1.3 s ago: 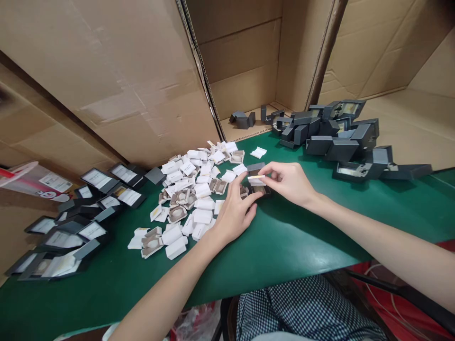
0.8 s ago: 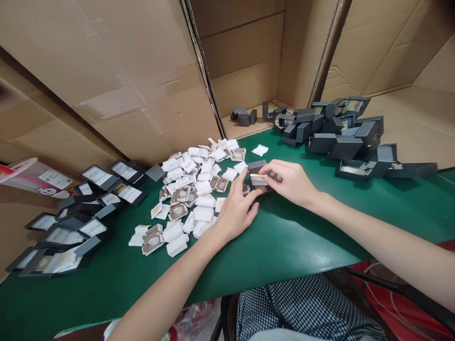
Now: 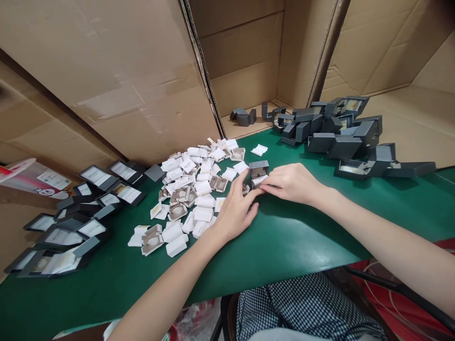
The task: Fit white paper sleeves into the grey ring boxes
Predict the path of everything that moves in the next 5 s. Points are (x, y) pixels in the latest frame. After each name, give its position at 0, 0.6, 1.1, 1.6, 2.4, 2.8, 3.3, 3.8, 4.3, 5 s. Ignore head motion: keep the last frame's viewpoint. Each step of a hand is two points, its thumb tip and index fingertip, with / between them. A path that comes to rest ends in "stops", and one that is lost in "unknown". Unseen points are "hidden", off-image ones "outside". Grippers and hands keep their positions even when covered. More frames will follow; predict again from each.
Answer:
grey hinged ring box: (259, 174) (260, 175) (261, 176) (262, 176) (266, 176) (266, 176) (266, 176) (266, 175) (265, 183) (265, 182)
white ring cushion insert: hidden hidden hidden hidden hidden hidden (220, 180) (225, 178) (243, 177) (253, 176)
left hand: (255, 204)/(264, 193) (257, 204)/(266, 194) (257, 205)/(265, 196) (259, 205)/(268, 195) (223, 189)/(226, 181) (221, 188)/(222, 184) (221, 188)/(220, 181) (227, 188)/(229, 170) (248, 187)/(240, 164) (246, 187)/(243, 175)
right hand: (263, 184)/(268, 189) (265, 178)/(263, 180) (263, 180)/(257, 176) (264, 180)/(258, 176) (266, 176)/(262, 175) (265, 175)/(261, 177) (262, 179)/(259, 182) (263, 179)/(259, 183) (251, 196)/(248, 180) (259, 184)/(253, 177)

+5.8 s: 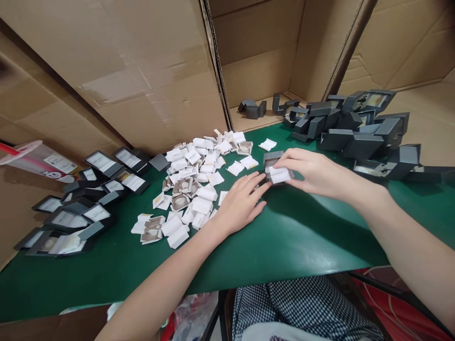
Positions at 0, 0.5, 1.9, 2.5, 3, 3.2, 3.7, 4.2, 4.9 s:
grey hinged ring box: (275, 169) (274, 169) (258, 177) (258, 181) (260, 180) (261, 180) (262, 179) (264, 176) (265, 176)
white ring cushion insert: (279, 174) (278, 176) (257, 184) (254, 185) (254, 185) (254, 184) (255, 185) stops
left hand: (266, 203)/(273, 187) (265, 202)/(274, 187) (262, 192)/(258, 180) (256, 192)/(256, 185) (255, 191)/(256, 189) (256, 191)/(256, 189) (259, 191)/(259, 187) (258, 190)/(264, 181) (258, 190)/(262, 178)
right hand: (285, 177)/(272, 172) (282, 182)/(273, 175) (268, 184)/(253, 178) (267, 180)/(263, 183) (265, 185)/(265, 186) (264, 185)/(266, 185) (269, 186)/(268, 189) (267, 184)/(267, 188) (267, 183)/(270, 187)

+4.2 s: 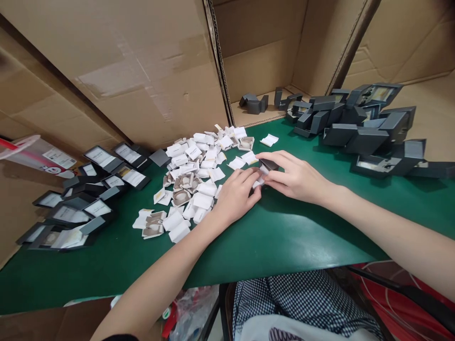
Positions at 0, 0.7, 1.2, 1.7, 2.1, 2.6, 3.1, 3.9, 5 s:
white ring cushion insert: (258, 182) (259, 181) (259, 182) (261, 182) (271, 179) (265, 181) (264, 181) (265, 183) (268, 183)
left hand: (259, 186)/(265, 176) (259, 186)/(263, 173) (260, 185)/(263, 182) (257, 179)/(260, 177) (272, 190)/(263, 183) (260, 181)/(262, 173) (261, 183)/(261, 176) stops

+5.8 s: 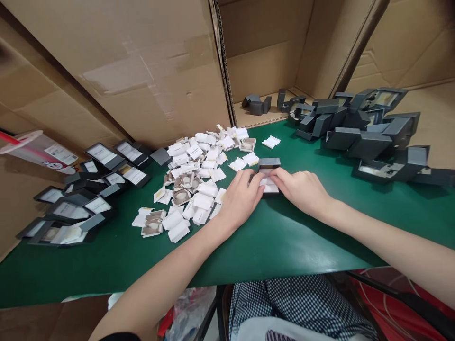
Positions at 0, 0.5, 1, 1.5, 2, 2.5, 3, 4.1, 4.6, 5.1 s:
grey hinged ring box: (269, 175) (268, 174) (258, 173) (259, 174) (259, 173) (260, 174) (291, 203) (287, 179) (281, 161) hidden
white ring cushion insert: (269, 186) (268, 185) (261, 183) (260, 184) (260, 184) (259, 186) (289, 216) (288, 177) (284, 167) hidden
white flat paper lid liner: hidden hidden hidden hidden hidden hidden (210, 196) (210, 196) (209, 184) (249, 145)
left hand: (263, 187)/(263, 179) (272, 192)/(268, 176) (266, 191)/(258, 177) (264, 192)/(262, 177) (263, 191)/(264, 179) (263, 195)/(263, 180) (291, 232)/(287, 207) (290, 181)/(281, 170) (290, 178)/(277, 163) unknown
right hand: (274, 179)/(275, 178) (273, 177)/(268, 174) (281, 178)/(267, 181) (278, 183)/(259, 185) (284, 188)/(261, 190) (282, 188)/(261, 189) (286, 152)/(275, 158) (255, 146)/(241, 159) (216, 184)/(211, 189) (249, 142)/(239, 141)

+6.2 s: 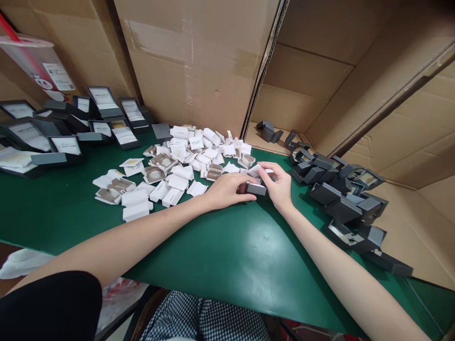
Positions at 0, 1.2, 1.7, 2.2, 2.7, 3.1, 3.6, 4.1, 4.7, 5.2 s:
white flat paper lid liner: (255, 171) (261, 176) (264, 173) (264, 169) (267, 164) (256, 171) (255, 173) stops
left hand: (256, 197)/(258, 186) (251, 194)/(259, 187) (249, 194)/(259, 188) (247, 191)/(255, 183) stops
right hand: (262, 169)/(258, 167) (260, 171)/(256, 170) (272, 167)/(267, 161) (273, 165)/(274, 167) (271, 166)/(270, 159) (264, 168)/(262, 169) (263, 169)/(259, 170) stops

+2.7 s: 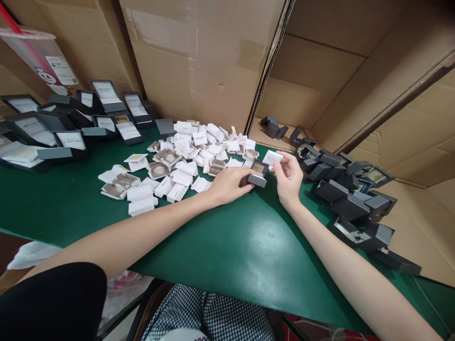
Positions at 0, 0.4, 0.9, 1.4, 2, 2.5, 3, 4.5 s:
grey hinged ring box: (258, 175) (258, 177) (258, 178) (262, 179) (261, 179) (261, 179) (262, 181) (248, 185)
white flat paper lid liner: (272, 159) (260, 166) (260, 169) (262, 171) (262, 171) (261, 171) (262, 172) (248, 175)
left hand: (251, 185)/(258, 178) (251, 186)/(259, 180) (250, 186)/(259, 179) (251, 186)/(260, 179) (251, 186)/(260, 181) (251, 186)/(261, 180) (252, 189)/(261, 181) (248, 175)/(251, 171)
right hand: (275, 162)/(275, 155) (269, 164)/(267, 165) (268, 165)/(264, 167) (269, 165)/(266, 166) (269, 165)/(267, 168) (267, 167)/(266, 169) (262, 168)/(263, 164) (263, 171)/(263, 162)

